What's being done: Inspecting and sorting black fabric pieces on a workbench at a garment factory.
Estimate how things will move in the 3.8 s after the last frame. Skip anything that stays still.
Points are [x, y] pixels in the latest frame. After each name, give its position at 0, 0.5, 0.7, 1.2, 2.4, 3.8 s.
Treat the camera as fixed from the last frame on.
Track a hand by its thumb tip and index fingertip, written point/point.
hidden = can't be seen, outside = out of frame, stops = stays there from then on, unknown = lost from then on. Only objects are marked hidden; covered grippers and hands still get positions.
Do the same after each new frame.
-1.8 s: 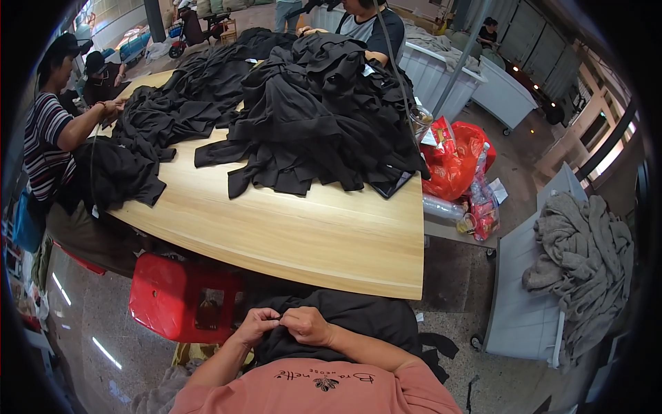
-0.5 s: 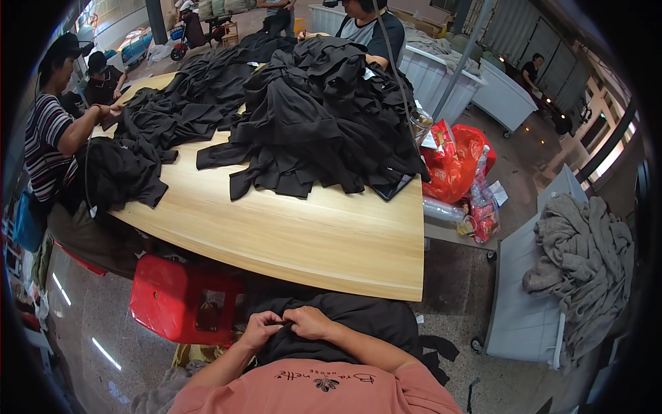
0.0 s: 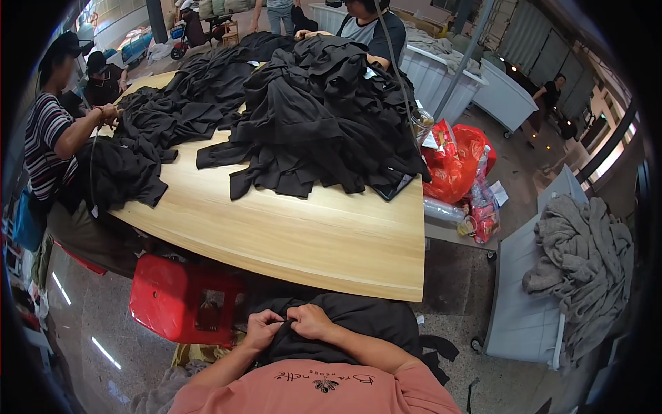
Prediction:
black garment: [326, 329] [329, 328] [329, 328] [320, 328] [399, 398] hidden
black garment: hidden hidden hidden hidden [355, 326] [325, 316]
left hand: [282, 324]/[282, 322] [287, 309]/[286, 306] [285, 311]/[283, 309] [287, 304]/[285, 291] [398, 381]/[406, 372] [285, 286]/[296, 276]
right hand: [293, 325]/[290, 321] [298, 312]/[301, 310] [297, 312]/[300, 309] [301, 321]/[301, 319] [397, 396]/[401, 397] [373, 341]/[388, 309]

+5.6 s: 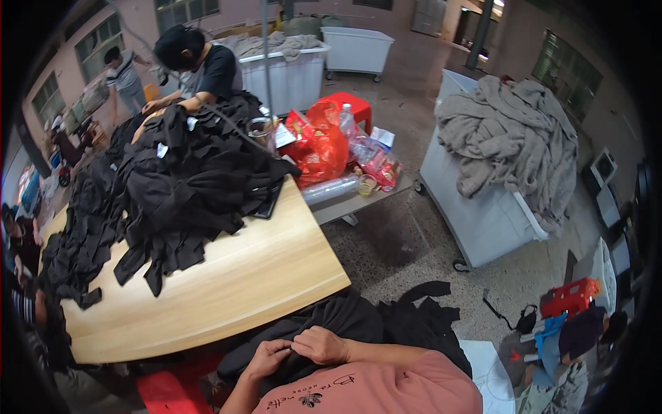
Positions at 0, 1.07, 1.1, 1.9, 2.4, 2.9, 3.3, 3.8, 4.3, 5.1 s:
black garment: [305, 333] [292, 343] [292, 343] [296, 344] stops
right hand: [304, 352]/[297, 347] [310, 351]/[298, 351] [309, 350]/[298, 349] [310, 345]/[303, 344] [313, 344]/[301, 344] [315, 345]/[301, 345] [307, 347]/[300, 348] [312, 345]/[303, 345] [306, 339]/[298, 337] [302, 338]/[303, 336]

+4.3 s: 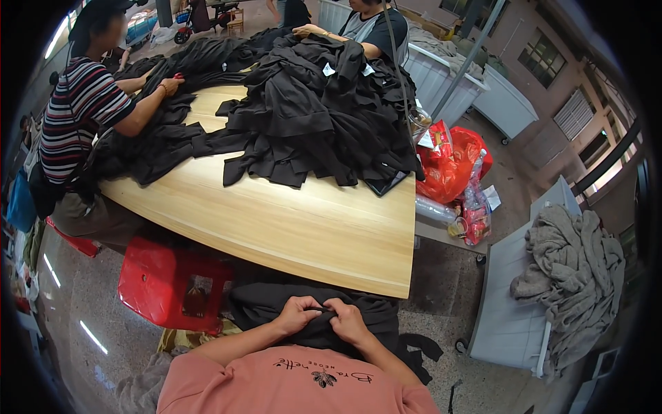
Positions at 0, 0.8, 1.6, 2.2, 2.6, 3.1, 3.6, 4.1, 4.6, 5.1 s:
black garment: [321, 318] [317, 316] [304, 317] [295, 321] [300, 314] [305, 316] [300, 313] [308, 313] [305, 313] [304, 317]
left hand: [320, 313]/[321, 312] [318, 306]/[318, 304] [293, 301]/[289, 295] [290, 316]/[292, 311] [299, 309]/[300, 308] [302, 314]/[304, 313] [301, 309]/[304, 309] [302, 312]/[304, 309] [301, 310]/[303, 306] [300, 308]/[301, 305]
right hand: [333, 316]/[328, 310] [328, 313]/[331, 312] [332, 304]/[328, 295] [302, 318]/[292, 314] [301, 336]/[295, 331] [303, 318]/[299, 317] [312, 314]/[302, 310] [313, 313]/[305, 308] stops

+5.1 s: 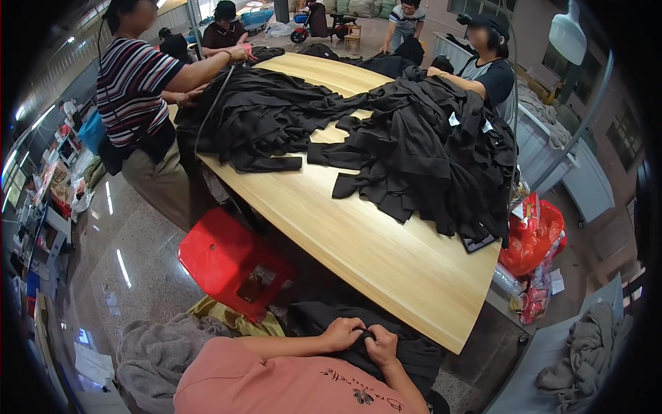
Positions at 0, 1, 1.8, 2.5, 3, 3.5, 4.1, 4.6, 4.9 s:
black garment: [360, 339] [359, 337] [352, 335] [352, 336] [355, 336] [354, 333] [357, 341] [373, 340] [379, 348]
left hand: [360, 331]/[362, 328] [341, 323]/[341, 317] [330, 305]/[331, 306] [342, 333]/[343, 331] [340, 333]/[340, 334] [337, 336]/[340, 333] [334, 333]/[334, 331] [342, 319]/[347, 316] [348, 331]/[353, 323]
right hand: [368, 336]/[369, 332] [367, 336]/[362, 327] [352, 332]/[343, 317] [341, 342]/[335, 334] [344, 339]/[339, 336] [345, 338]/[342, 335] [346, 336]/[343, 329] [357, 325]/[360, 328] [364, 328]/[367, 329]

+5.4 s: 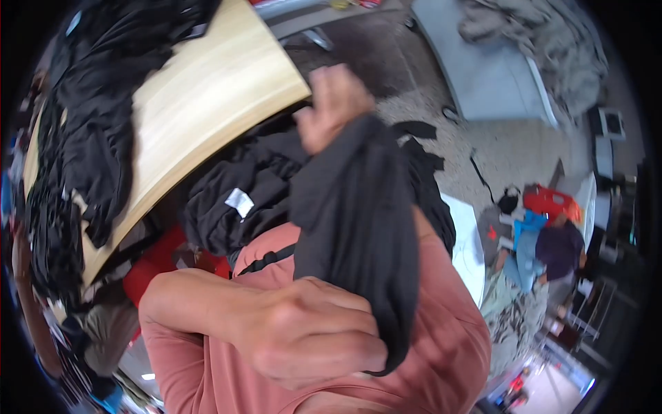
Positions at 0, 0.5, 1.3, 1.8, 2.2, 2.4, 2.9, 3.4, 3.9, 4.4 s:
black garment: [357, 223] [496, 267] hidden hidden hidden hidden hidden hidden hidden hidden
black garment with white tag: [248, 191] [248, 191] [248, 191] [221, 205] [167, 242] [87, 274] [147, 224] [187, 213] [175, 231] [143, 243]
left hand: [358, 360]/[364, 347] [476, 344]/[482, 337] [197, 211]/[189, 206] [201, 236]/[198, 228] [211, 318]/[212, 306] [163, 336]/[154, 315] [76, 293]/[69, 259] [212, 229]/[198, 217] [172, 230]/[177, 231] [152, 220]/[156, 216]
right hand: [312, 120]/[325, 91] [548, 232]/[555, 231] [348, 168]/[346, 150] [484, 97]/[471, 86] [344, 115]/[339, 88] [248, 162]/[229, 160] [253, 39]/[235, 18] [311, 137]/[312, 114] [321, 116]/[321, 114] [302, 123]/[300, 117]

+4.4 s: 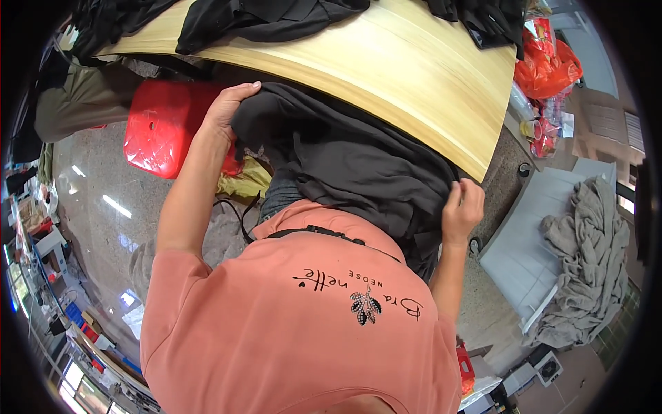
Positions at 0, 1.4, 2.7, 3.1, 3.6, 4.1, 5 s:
black garment with white tag: [346, 160] [336, 147] [351, 151] [362, 152] [370, 155] [372, 161] [373, 166]
left hand: [259, 84]/[265, 86] [391, 166]/[389, 164] [375, 164]/[379, 171] [371, 152]/[368, 151] [365, 169]/[356, 174] [375, 177]/[382, 172] [348, 186]/[359, 187]
right hand: [451, 185]/[456, 181] [391, 182]/[387, 171] [380, 168]/[375, 161] [382, 163]/[384, 155] [372, 176]/[371, 166] [384, 187]/[380, 182] [367, 195]/[363, 192]

